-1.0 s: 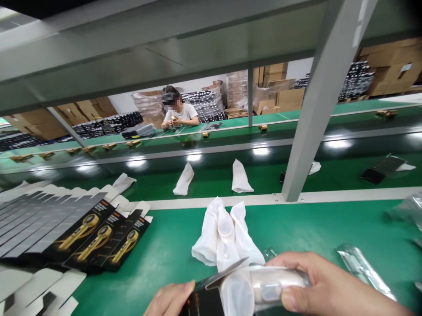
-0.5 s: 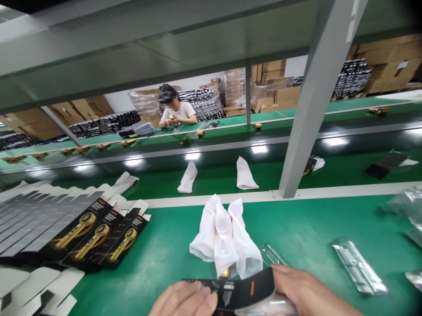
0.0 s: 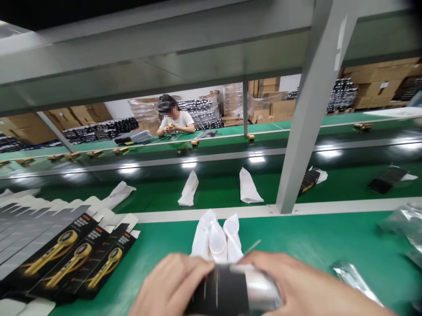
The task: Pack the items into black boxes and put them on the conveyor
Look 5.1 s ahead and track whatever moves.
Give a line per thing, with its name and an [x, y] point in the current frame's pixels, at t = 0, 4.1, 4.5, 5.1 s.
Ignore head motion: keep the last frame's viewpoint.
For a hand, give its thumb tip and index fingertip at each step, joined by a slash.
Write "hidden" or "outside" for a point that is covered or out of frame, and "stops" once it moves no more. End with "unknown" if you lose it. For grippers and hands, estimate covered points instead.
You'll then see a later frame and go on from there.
black product box: [221, 288] [261, 185] stops
white-wrapped item in clear tray: [260, 288] [268, 184] stops
black product box: hidden hidden [198, 264] [211, 189]
white-wrapped item: [249, 187] [215, 308] [219, 250] [226, 186]
white-wrapped item: [189, 190] [189, 190] [189, 190] [251, 180]
right hand: outside/[234, 284] outside/[216, 309] [228, 255]/[219, 238] [250, 197]/[250, 195]

